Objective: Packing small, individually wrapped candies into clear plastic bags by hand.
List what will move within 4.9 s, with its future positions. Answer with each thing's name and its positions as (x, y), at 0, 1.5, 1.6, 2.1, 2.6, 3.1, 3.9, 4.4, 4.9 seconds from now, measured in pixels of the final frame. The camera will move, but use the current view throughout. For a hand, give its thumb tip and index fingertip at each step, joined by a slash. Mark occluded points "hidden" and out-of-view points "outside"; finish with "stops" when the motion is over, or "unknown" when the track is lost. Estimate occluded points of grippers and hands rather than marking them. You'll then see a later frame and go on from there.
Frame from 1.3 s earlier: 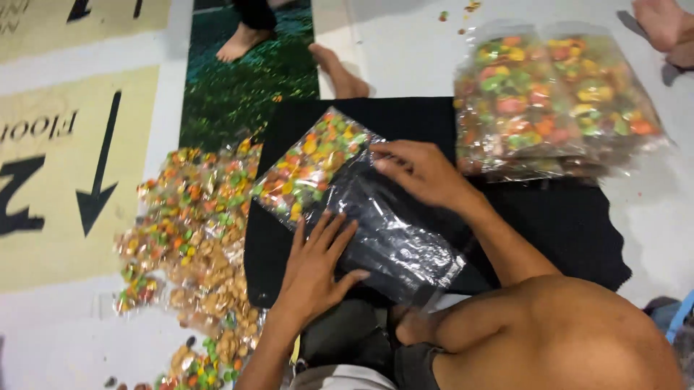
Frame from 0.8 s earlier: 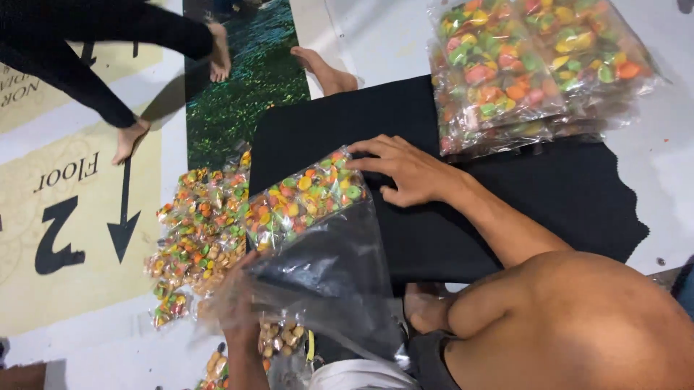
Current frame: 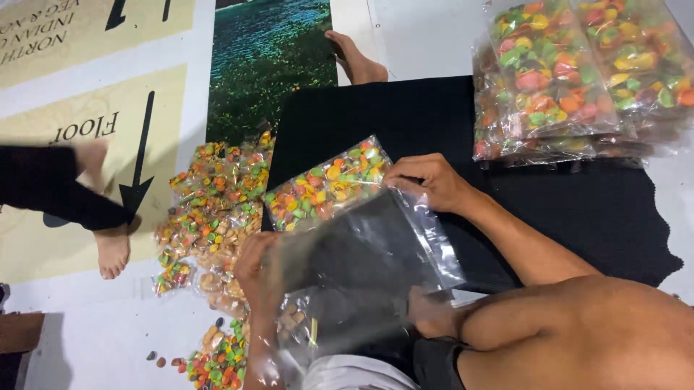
clear plastic bag filled with candies: (329, 188) (346, 188) (348, 185) (348, 190) (329, 179) (327, 185) (333, 178) (332, 183) (335, 193)
left hand: (281, 239)/(286, 239) (292, 201)/(280, 187) (290, 201)/(276, 181) (284, 194)/(288, 187) (281, 206)/(277, 202) (281, 214)/(274, 228) (278, 202)/(252, 187) (281, 195)/(265, 193) (272, 200)/(265, 182)
right hand: (390, 184)/(384, 188) (392, 158)/(402, 151) (394, 159)/(401, 137) (391, 166)/(391, 146) (381, 183)/(382, 169) (380, 196)/(386, 190) (384, 165)/(393, 161) (380, 178)/(384, 128) (378, 179)/(375, 159)

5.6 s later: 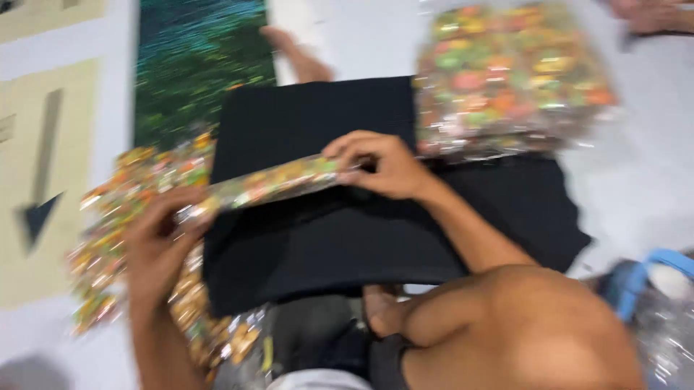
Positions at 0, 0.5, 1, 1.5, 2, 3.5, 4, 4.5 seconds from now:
clear plastic bag filled with candies: (271, 184) (380, 128) (523, 84) (493, 59) stops
left hand: (208, 227)/(200, 199) (296, 186)/(290, 158) (470, 140)/(474, 116) (299, 154)/(297, 148) (284, 131)/(287, 121) unknown
right hand: (342, 180)/(347, 175) (522, 140)/(501, 120) (647, 97)/(624, 84) (461, 180)/(452, 173) (343, 176)/(339, 171) (679, 344)/(681, 337) outside outside

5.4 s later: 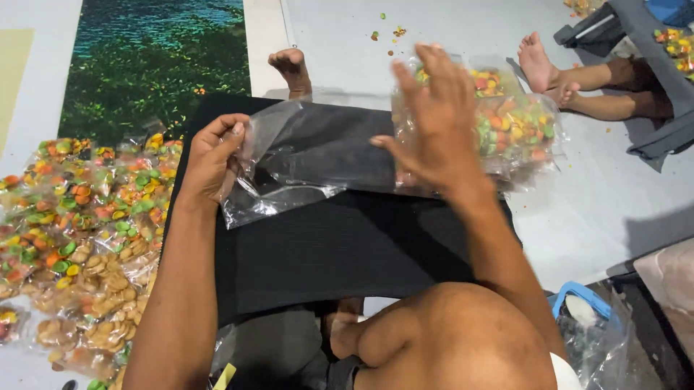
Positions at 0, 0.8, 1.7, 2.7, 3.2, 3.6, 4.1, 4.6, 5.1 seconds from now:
clear plastic bag: (325, 157) (372, 159) (330, 114) (301, 163) (274, 198) (249, 217) (270, 203) (268, 207) (296, 204)
left hand: (241, 125)/(244, 117) (264, 169)/(258, 108) (178, 105)/(188, 111) (183, 138)/(181, 138) (191, 113)/(179, 108) unknown
right hand: (375, 138)/(390, 68) (477, 72)/(460, 79) (440, 138)/(440, 109) (408, 190)/(409, 161) (386, 235)/(393, 220) (300, 239)/(288, 197) (266, 214)/(254, 170) (266, 214)/(256, 172) (267, 215)/(259, 172)

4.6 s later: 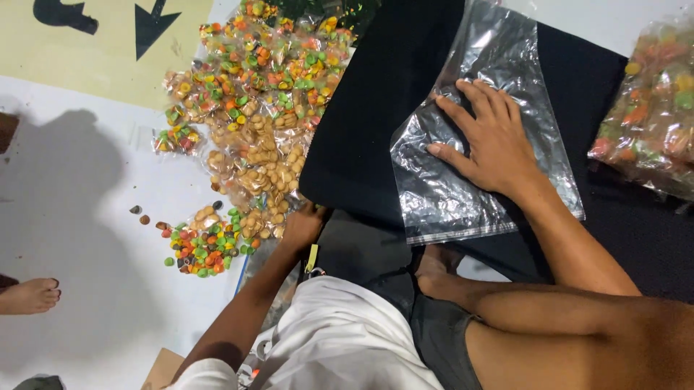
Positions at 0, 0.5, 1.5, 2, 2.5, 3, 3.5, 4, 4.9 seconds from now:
clear plastic bag: (488, 135) (524, 143) (568, 172) (583, 170) (583, 170) (583, 170) (583, 170) (583, 170) (518, 70)
small packet of colorful candies: hidden hidden (487, 69) (483, 116) (489, 109) (503, 105) (511, 91) (503, 106) (526, 105)
left hand: (321, 219)/(326, 201) (293, 190)/(296, 187) (451, 55)/(455, 48) (484, 94)/(489, 90) (487, 118)/(498, 102) (499, 103)/(504, 104) (492, 100)/(487, 102) (494, 116)/(495, 82) (471, 110)/(443, 68)
right hand: (431, 147)/(438, 97) (432, 148)/(441, 98) (424, 164)/(446, 125) (497, 114)/(510, 88) (504, 111)/(510, 99) (517, 104)/(513, 99) (510, 109)/(512, 114) (497, 117)/(509, 91) (526, 113)/(534, 100)

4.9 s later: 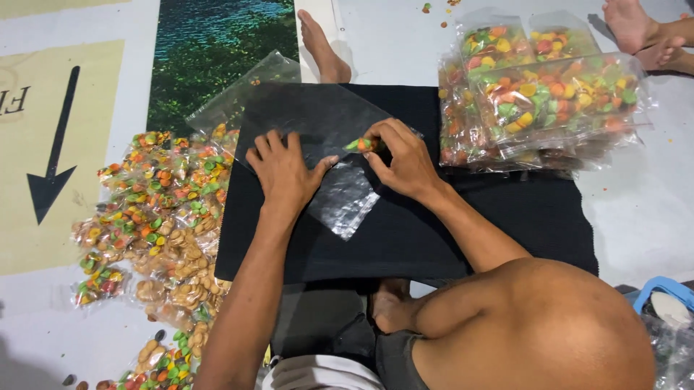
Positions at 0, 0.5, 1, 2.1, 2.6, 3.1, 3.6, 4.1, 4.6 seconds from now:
clear plastic bag: (304, 135) (292, 135) (299, 131) (311, 131) (317, 133) (322, 138) (323, 147) (329, 161) (343, 172)
small packet of colorful candies: (363, 144) (373, 136) (372, 141) (359, 156) (353, 145) (341, 134) (338, 143) (338, 142) (341, 134)
left hand: (335, 158)/(300, 135) (343, 170)/(327, 158) (330, 152)/(326, 155) (334, 144)/(337, 144) (342, 146)/(349, 144) (357, 161)/(365, 160) (361, 238)/(350, 198) (359, 255)/(382, 224) (369, 272)/(396, 244)
right hand: (367, 150)/(365, 139) (382, 140)/(379, 135) (383, 143)/(378, 140) (369, 157)/(366, 149) (366, 148)/(357, 147) (364, 170)/(360, 161) (352, 176)/(342, 151) (350, 179)/(338, 150) (349, 172)/(341, 142)

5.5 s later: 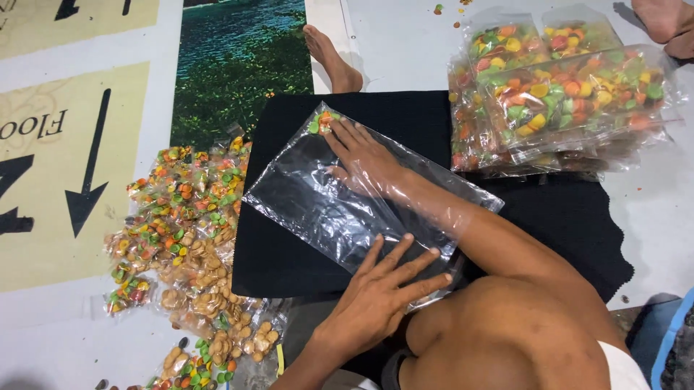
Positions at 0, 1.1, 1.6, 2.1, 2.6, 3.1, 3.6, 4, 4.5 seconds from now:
clear plastic bag: (363, 200) (361, 201) (371, 181) (344, 201) (351, 201) (359, 208) (383, 216) stops
small packet of colorful candies: hidden hidden hidden hidden hidden (226, 163) (335, 175) (356, 170) (356, 165)
left hand: (416, 302)/(445, 278) (342, 162)/(324, 123) (354, 149)/(329, 111) (259, 144)/(248, 123) (242, 198)/(247, 193) (208, 164)/(213, 157) (326, 156)/(331, 152) (349, 169)/(351, 151) (350, 162)/(353, 159)
right hand: (329, 167)/(327, 132) (397, 208)/(378, 174) (415, 192)/(406, 164) (347, 198)/(336, 168) (342, 203)/(332, 172) (341, 206)/(330, 175) (352, 184)/(352, 157) (364, 165)/(363, 161) (363, 167)/(363, 162)

